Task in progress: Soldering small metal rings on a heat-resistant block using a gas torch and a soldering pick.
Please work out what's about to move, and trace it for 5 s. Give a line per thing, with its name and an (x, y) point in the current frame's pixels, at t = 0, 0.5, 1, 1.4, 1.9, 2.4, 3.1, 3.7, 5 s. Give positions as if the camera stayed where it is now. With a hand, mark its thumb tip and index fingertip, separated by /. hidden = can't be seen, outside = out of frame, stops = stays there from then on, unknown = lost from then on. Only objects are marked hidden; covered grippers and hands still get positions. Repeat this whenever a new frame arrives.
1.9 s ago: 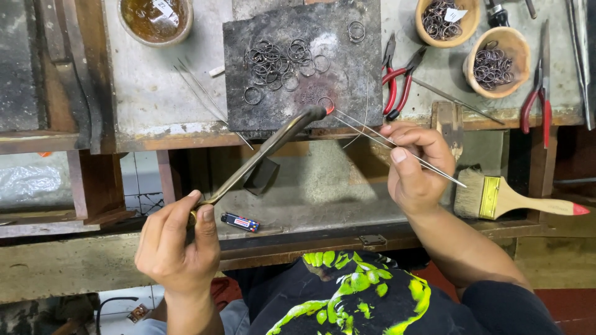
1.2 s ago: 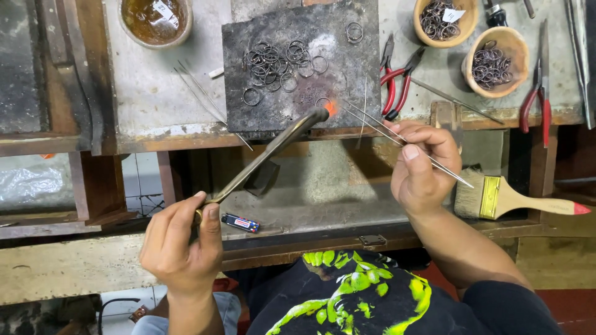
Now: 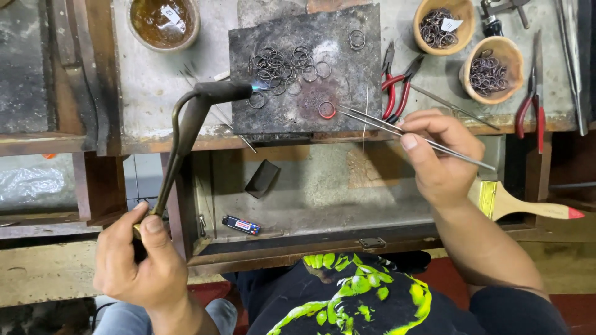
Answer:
gas torch with curved neck: (179, 152) (175, 155) (179, 151) (189, 155) (213, 158) (219, 157) (227, 156) (231, 154) (248, 157)
long steel tweezers: (415, 138) (411, 127) (412, 117) (416, 118) (416, 116) (421, 111) (422, 139) (412, 150) (397, 148)
small metal ring: (327, 110) (327, 110) (333, 104) (334, 101) (336, 112) (345, 108) (335, 97) stops
left hand: (148, 218)/(141, 206) (144, 222)/(139, 211) (145, 219)/(143, 209) (155, 215)/(152, 208) (174, 211)/(168, 203) (179, 208)/(174, 200) (185, 205)/(179, 197) (189, 202)/(182, 193) (204, 200)/(195, 191)
right hand: (408, 134)/(406, 129) (399, 120)/(397, 120) (411, 108)/(403, 109) (412, 107)/(405, 108) (412, 106)/(405, 113) (432, 92)/(417, 104) (416, 136)/(416, 127) (411, 149)/(409, 142) (396, 151)/(399, 144)

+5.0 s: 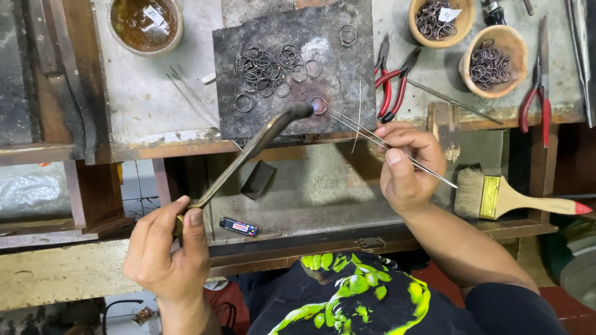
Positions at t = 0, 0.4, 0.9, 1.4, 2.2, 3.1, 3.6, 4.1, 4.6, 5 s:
gas torch with curved neck: (238, 163) (240, 163) (245, 163) (250, 162) (243, 162) (251, 160) (253, 160) (251, 161) (251, 161) (245, 161)
left hand: (193, 209)/(184, 200) (196, 208)/(187, 200) (199, 207)/(189, 199) (203, 206)/(192, 198) (198, 208)/(189, 200) (205, 204)/(194, 197) (207, 203)/(196, 196) (206, 204)/(196, 197) (205, 204)/(194, 197) (201, 205)/(191, 197)

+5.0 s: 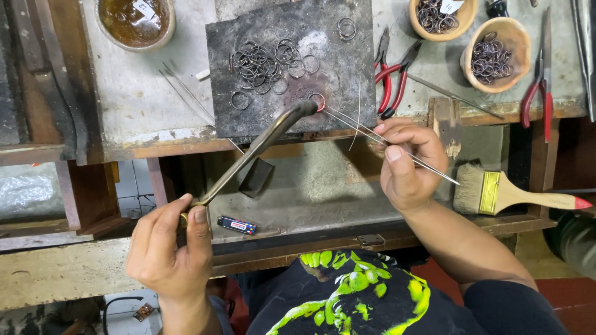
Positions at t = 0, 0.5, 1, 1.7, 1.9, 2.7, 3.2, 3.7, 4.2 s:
gas torch with curved neck: (242, 160) (231, 159) (216, 161) (204, 162) (203, 162) (205, 160) (224, 166) (245, 160) (210, 161)
long steel tweezers: (392, 146) (401, 145) (404, 125) (412, 93) (419, 80) (438, 118) (421, 115) (413, 117) (413, 164)
small metal ring: (317, 101) (317, 101) (317, 101) (317, 101) (321, 94) (334, 114) (327, 113) (326, 113) (333, 103)
left hand: (197, 206)/(187, 198) (186, 207)/(179, 200) (176, 213)/(169, 206) (167, 219)/(157, 208) (163, 216)/(156, 208) (166, 217)/(158, 207) (184, 215)/(174, 206) (198, 206)/(188, 197) (175, 214)/(165, 203)
right hand: (392, 149)/(394, 141) (399, 147)/(402, 139) (391, 121)/(392, 115) (387, 91)/(381, 87) (402, 73)/(395, 74) (437, 110)/(426, 107) (422, 107)/(412, 107) (409, 109)/(399, 110) (406, 165)/(398, 159)

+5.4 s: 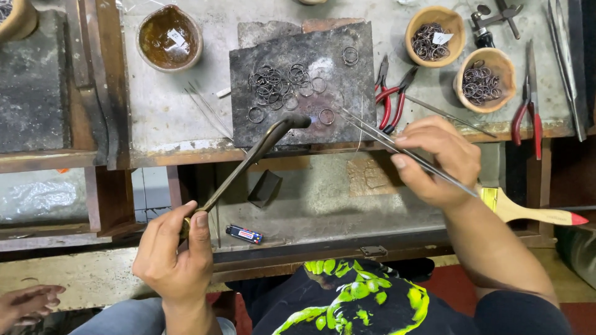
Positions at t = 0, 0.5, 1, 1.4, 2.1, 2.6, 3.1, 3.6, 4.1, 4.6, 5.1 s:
long steel tweezers: (410, 154) (411, 154) (410, 130) (405, 134) (399, 136) (414, 154) (395, 160) (395, 149) (366, 180) (396, 164) (407, 152)
left hand: (199, 213)/(193, 205) (207, 207)/(199, 199) (194, 212)/(188, 205) (195, 212)/(189, 205) (198, 206)/(191, 201) (210, 206)/(201, 199) (200, 207)/(192, 201) (191, 210)/(186, 203) (195, 210)/(187, 204) (207, 211)/(200, 205) (207, 210)/(200, 203)
right hand: (394, 153)/(400, 142) (405, 152)/(404, 146) (399, 127)/(396, 120) (393, 132)/(388, 127) (386, 140)/(384, 131) (409, 150)/(404, 143) (397, 161)/(390, 154) (389, 146)/(384, 136) (354, 187)/(357, 175) (393, 165)/(387, 161) (407, 151)/(403, 144)

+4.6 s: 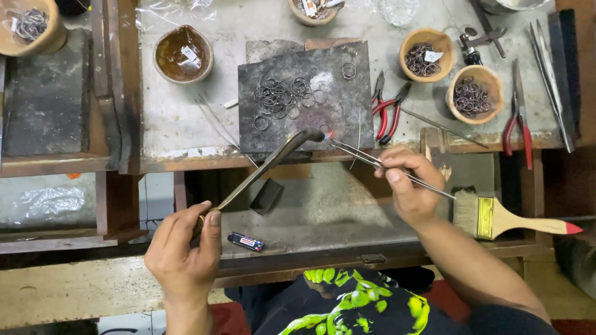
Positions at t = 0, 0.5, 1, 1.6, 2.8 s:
long steel tweezers: (393, 169) (403, 159) (395, 160) stops
right hand: (390, 171)/(384, 167) (403, 158)/(400, 152) (393, 161)/(394, 155) stops

